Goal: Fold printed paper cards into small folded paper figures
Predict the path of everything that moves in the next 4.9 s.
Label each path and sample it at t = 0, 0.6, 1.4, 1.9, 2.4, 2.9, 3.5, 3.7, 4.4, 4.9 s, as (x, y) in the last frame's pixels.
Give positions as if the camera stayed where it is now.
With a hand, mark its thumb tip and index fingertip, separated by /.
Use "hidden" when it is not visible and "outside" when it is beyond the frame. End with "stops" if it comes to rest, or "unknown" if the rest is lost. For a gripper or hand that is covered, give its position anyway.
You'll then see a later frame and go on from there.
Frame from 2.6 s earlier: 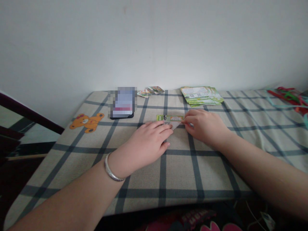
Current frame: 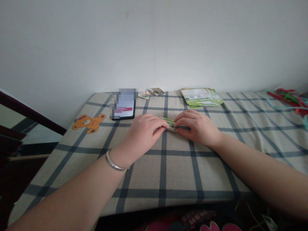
left hand: (164, 128)/(167, 129) (161, 126)/(165, 126) (162, 125)/(163, 112) (164, 130)/(170, 129) (165, 135)/(172, 132) (165, 137)/(172, 131) (167, 142)/(175, 137) (167, 143)/(175, 137) (169, 142)/(173, 137) (169, 142)/(176, 137)
right hand: (177, 130)/(175, 128) (183, 123)/(179, 121) (180, 121)/(181, 120) (180, 123)/(177, 119) (183, 121)/(179, 121) (184, 130)/(178, 129) (182, 129)/(181, 131) (180, 127)/(180, 129) (177, 125)/(177, 126) (177, 125)/(177, 127)

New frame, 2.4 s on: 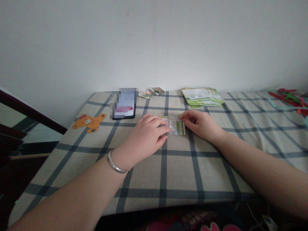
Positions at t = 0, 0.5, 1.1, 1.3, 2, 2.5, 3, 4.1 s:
left hand: (166, 135)/(172, 132) (166, 136)/(172, 131) (168, 142)/(175, 136) (168, 143)/(175, 137) (169, 142)/(174, 137) (170, 141)/(176, 137) (169, 143)/(175, 136) (170, 144)/(175, 131)
right hand: (184, 121)/(180, 121) (185, 130)/(178, 129) (183, 129)/(182, 130) (181, 127)/(181, 128) (178, 125)/(178, 126) (178, 125)/(178, 126) (180, 131)/(177, 131) (178, 126)/(174, 127)

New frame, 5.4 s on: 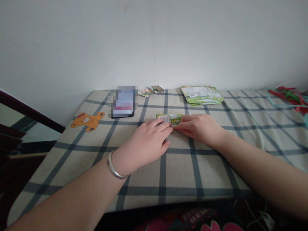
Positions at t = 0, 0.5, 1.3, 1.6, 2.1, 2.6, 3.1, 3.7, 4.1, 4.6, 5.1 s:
green and white printed paper: (170, 120) (170, 120) (170, 121) (170, 120) (170, 121) (170, 121) (170, 121) (171, 121) (172, 121) (173, 125) (175, 128)
left hand: (170, 141)/(173, 129) (166, 139)/(174, 129) (164, 136)/(172, 129) (166, 138)/(171, 129) (165, 136)/(164, 123) (161, 130)/(157, 119) (168, 138)/(173, 127) (170, 140)/(176, 131) (169, 137)/(175, 131) (166, 138)/(172, 130) (166, 134)/(171, 131)
right hand: (179, 130)/(176, 130) (183, 125)/(182, 126) (186, 121)/(188, 125) (184, 120)/(184, 122) (182, 121)/(181, 120) (181, 122)/(179, 119) (182, 122)/(175, 115) (178, 125)/(171, 113) (180, 124)/(171, 112) (181, 123)/(175, 121) (182, 123)/(173, 123)

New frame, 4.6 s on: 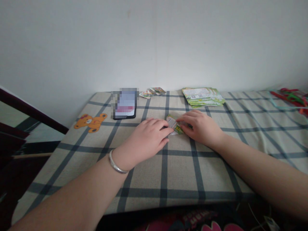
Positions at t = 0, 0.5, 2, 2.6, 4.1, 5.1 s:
green and white printed paper: (175, 126) (176, 130) (170, 133) (170, 133) stops
left hand: (167, 139)/(173, 131) (168, 136)/(172, 133) (166, 134)/(167, 133) (165, 135)/(168, 133) (167, 133)/(165, 135) (168, 129)/(165, 131)
right hand: (182, 125)/(177, 123) (183, 125)/(175, 125) (177, 137)/(177, 137) (176, 139)/(176, 139) (178, 131)/(178, 132) (175, 128)/(178, 128)

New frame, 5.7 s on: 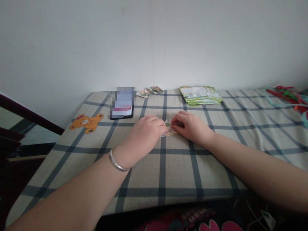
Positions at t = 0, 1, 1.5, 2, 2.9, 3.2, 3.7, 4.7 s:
left hand: (164, 131)/(167, 132) (161, 132)/(166, 133) (153, 133)/(160, 133) (151, 133)/(158, 135) (159, 129)/(158, 130) (159, 130)/(162, 123) (162, 133)/(165, 123) (164, 130)/(164, 126)
right hand: (174, 126)/(173, 126) (180, 129)/(176, 131) (186, 127)/(183, 131) (191, 126)/(186, 129) (181, 127)/(180, 124) (178, 129)/(177, 129) (178, 132)/(178, 129) (179, 127)/(179, 128)

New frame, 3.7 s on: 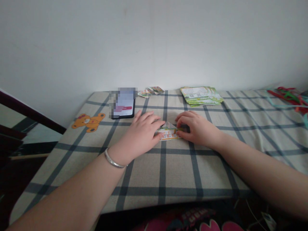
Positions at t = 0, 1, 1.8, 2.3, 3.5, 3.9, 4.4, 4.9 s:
green and white printed paper: (168, 132) (168, 127) (171, 128) (171, 127) (171, 126) (172, 128) (169, 130) (169, 128)
left hand: (162, 133)/(166, 123) (164, 130)/(164, 125) (165, 129)/(165, 128) (163, 128)/(164, 130) (167, 126)/(170, 129) (167, 128)/(171, 132) (161, 130)/(167, 134) (160, 133)/(168, 134)
right hand: (178, 132)/(178, 129) (180, 127)/(179, 128) (180, 128)/(179, 129) (180, 127)/(180, 129) (178, 129)/(177, 129) (177, 128)/(175, 128) (176, 134)/(172, 133) (180, 131)/(175, 129)

